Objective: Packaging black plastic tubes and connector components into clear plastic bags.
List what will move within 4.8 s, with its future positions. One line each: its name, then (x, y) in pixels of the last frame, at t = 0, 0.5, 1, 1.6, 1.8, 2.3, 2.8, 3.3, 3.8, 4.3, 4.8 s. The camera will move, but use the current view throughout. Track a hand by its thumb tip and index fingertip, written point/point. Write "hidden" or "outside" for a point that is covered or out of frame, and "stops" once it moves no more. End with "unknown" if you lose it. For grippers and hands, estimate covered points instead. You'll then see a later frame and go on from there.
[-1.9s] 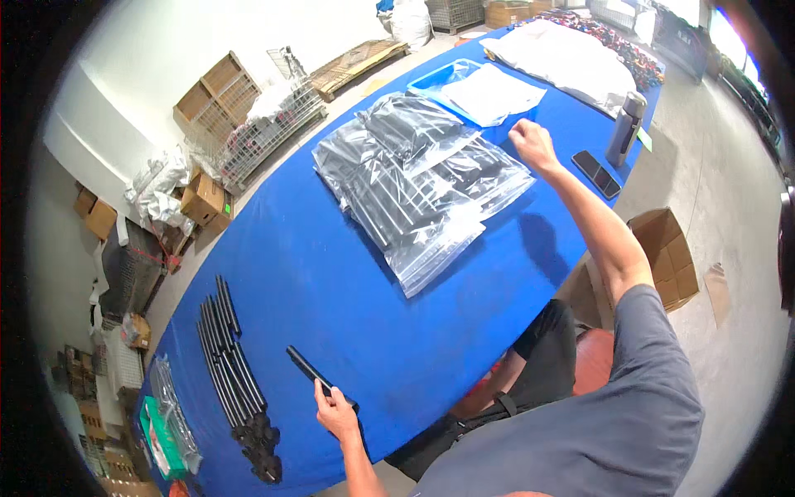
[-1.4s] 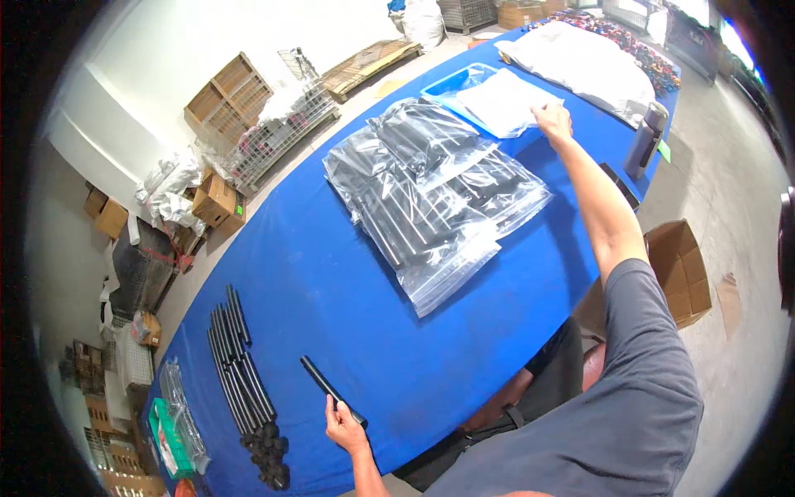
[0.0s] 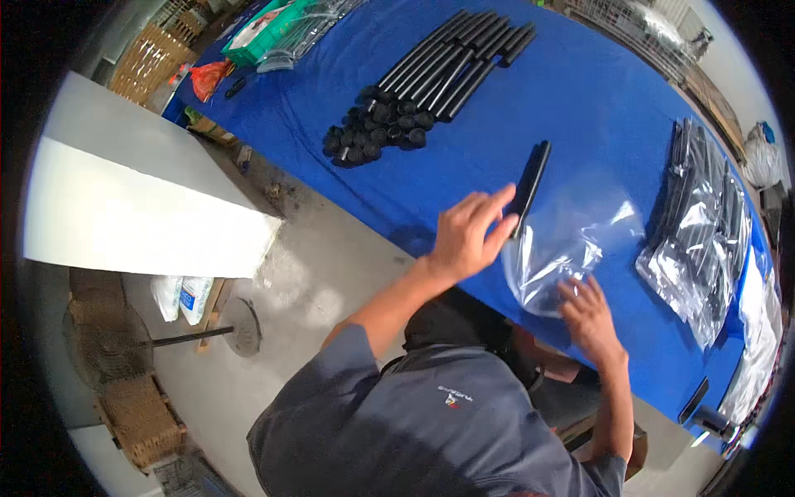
clear plastic zip bag: (571, 242) (562, 247) (583, 267) (602, 272) (604, 269) (605, 264) (599, 266) (598, 267) (596, 269) (599, 274) (613, 271)
left hand: (511, 219)/(511, 186) (551, 324)/(569, 304) (532, 331)/(544, 324) (538, 343)/(557, 327) (551, 331)/(566, 318) (556, 320)/(566, 310) (561, 309)/(561, 311) (564, 301)/(562, 305) (564, 285)/(560, 290) (592, 241)/(596, 235) (590, 304)/(605, 296)
right hand: (569, 315)/(566, 309) (589, 342)/(594, 336) (587, 351)/(603, 341) (563, 332)/(553, 336) (560, 324)/(550, 326) (565, 317)/(554, 317) (569, 309)/(555, 314) (571, 309)/(557, 311) (562, 318)/(553, 318) (557, 347)/(556, 354) (587, 326)/(601, 313)

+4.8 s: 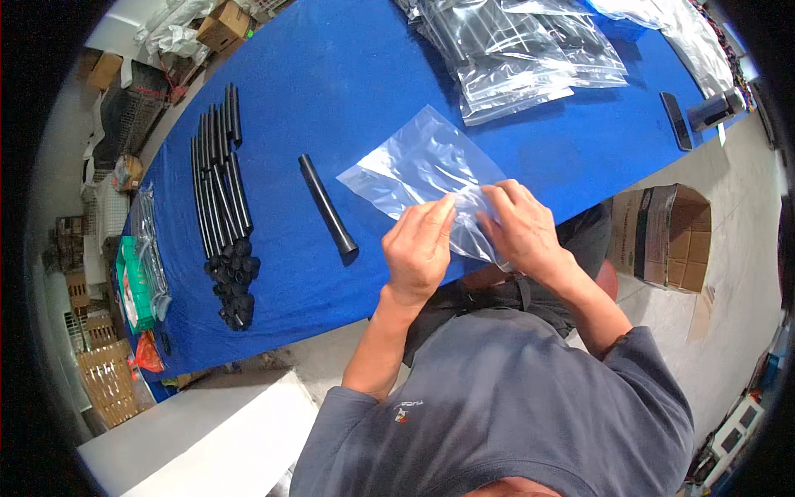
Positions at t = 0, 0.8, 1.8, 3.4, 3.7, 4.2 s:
clear plastic zip bag: (425, 178) (436, 176) (417, 212) (410, 191) (425, 157) (423, 159)
left hand: (453, 215)/(452, 197) (429, 209)/(403, 190) (364, 281)/(361, 279) (396, 278)/(390, 276) (420, 237)/(418, 230) (429, 244)/(425, 236)
right hand: (490, 217)/(488, 195) (524, 216)/(518, 194) (426, 155)/(417, 124) (456, 167)/(449, 139) (516, 188)/(524, 141) (513, 184)/(519, 164)

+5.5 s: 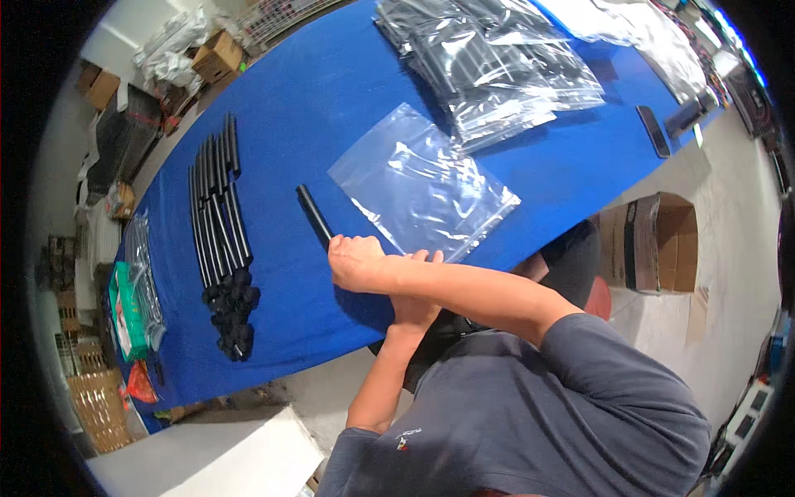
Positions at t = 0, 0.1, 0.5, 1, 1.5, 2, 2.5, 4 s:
black plastic tube with end cap: (323, 231) (323, 231) (352, 213) (580, 260) (570, 249) (528, 233) (531, 248) (464, 177)
left hand: (443, 271)/(438, 253) (445, 269)/(439, 251) (442, 266)/(435, 257) (445, 264)/(452, 232) (457, 260)/(467, 240) (458, 259)/(470, 236) (459, 264)/(470, 239) (483, 263)/(483, 240)
right hand: (338, 266)/(345, 250) (336, 264)/(345, 247) (352, 214)/(359, 234) (547, 279)/(543, 242) (598, 251)/(580, 232) (548, 256)/(543, 224) (560, 285)/(552, 256) (509, 215)/(518, 191)

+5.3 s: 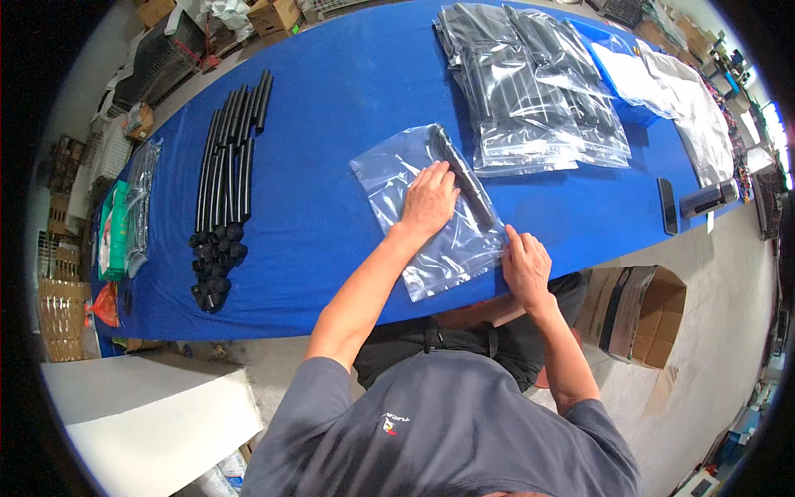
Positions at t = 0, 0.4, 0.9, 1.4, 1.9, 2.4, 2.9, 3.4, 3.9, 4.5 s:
black plastic tube with end cap: (462, 178) (485, 177) (475, 175) (481, 176) (482, 174) (495, 178) (483, 172) stops
clear plastic zip bag: (429, 209) (446, 204) (443, 209) (443, 208) (449, 201) (539, 177) (521, 167) stops
black plastic tube: (247, 178) (247, 178) (247, 178) (247, 178) (247, 178) (267, 156) (333, 200) (390, 225) (405, 240) (487, 326)
black round end cap: hidden hidden hidden hidden hidden hidden hidden hidden (236, 241) (436, 266)
left hand: (456, 190)/(451, 173) (470, 187)/(469, 168) (466, 190)/(461, 160) (469, 189)/(463, 158) (330, 159)/(316, 147) (272, 167)/(271, 163) (357, 210)/(352, 197) (258, 239)/(252, 224) (253, 250)/(250, 250) (438, 273)/(435, 252)
right hand: (509, 247)/(509, 226) (515, 250)/(517, 228) (511, 253)/(513, 226) (513, 250)/(519, 223) (546, 242)/(559, 220) (563, 236)/(571, 218) (579, 254)/(581, 239) (421, 256)/(427, 223) (435, 271)/(440, 247) (505, 354)/(514, 342)

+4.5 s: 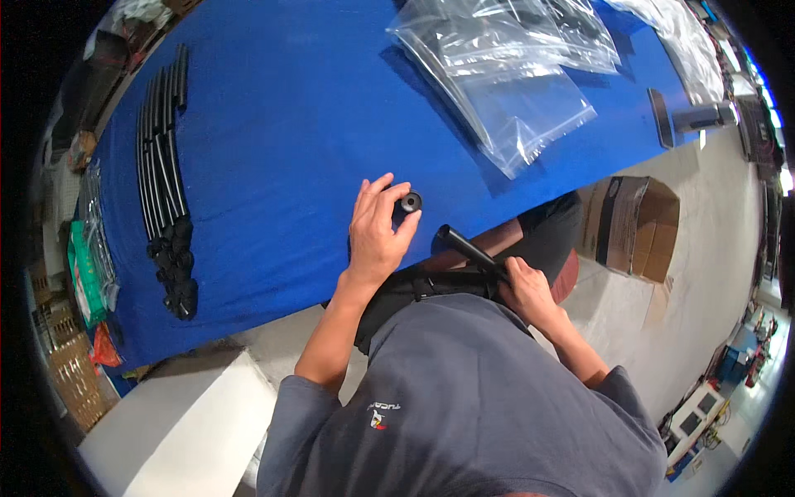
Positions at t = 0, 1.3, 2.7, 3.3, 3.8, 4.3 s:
black plastic tube: (481, 258) (520, 229) (432, 223) (414, 206) (430, 207) (456, 224)
left hand: (414, 211)/(406, 187) (425, 235)/(410, 196) (445, 224)/(440, 202) (448, 237)/(443, 209) (463, 241)/(455, 202) (443, 233)/(448, 204)
right hand: (504, 285)/(512, 271) (580, 222)/(580, 216) (419, 254)/(419, 230) (423, 299)/(425, 279) (473, 272)/(492, 257) (448, 289)/(448, 272)

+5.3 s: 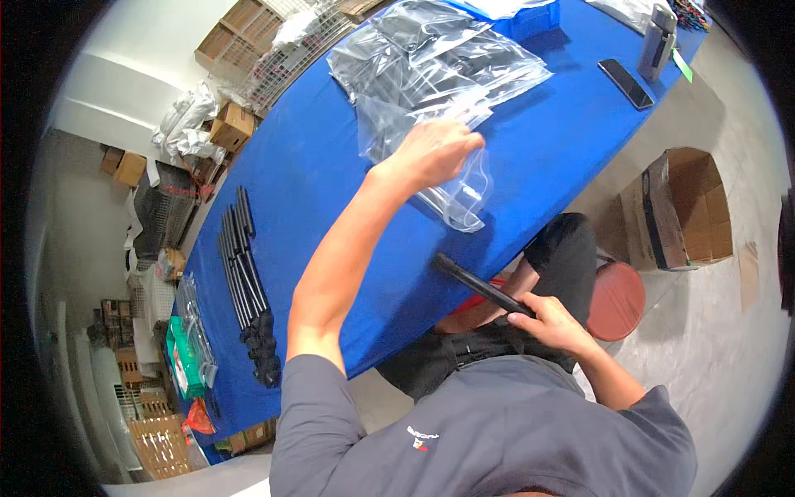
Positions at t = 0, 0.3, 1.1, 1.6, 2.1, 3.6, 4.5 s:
clear plastic zip bag: (429, 168) (389, 208) (378, 229) (378, 229) (394, 225) (385, 213) (413, 216)
black plastic tube: (494, 294) (499, 293) (522, 262) (460, 254) (524, 264) (401, 208) (408, 198)
black round end cap: (443, 262) (455, 268) (590, 258) (577, 296) (565, 325) hidden hidden
left hand: (462, 150)/(471, 148) (390, 247)/(397, 241) (483, 282)/(471, 233) (479, 270)/(470, 251) (427, 280)/(418, 262) (438, 252)/(432, 248) (420, 256)/(400, 240)
right hand: (513, 318)/(516, 308) (521, 320)/(525, 315) (553, 273)/(563, 235) (514, 308)/(509, 272) (553, 326)/(550, 314) (440, 242)/(425, 213) (455, 260)/(441, 243)

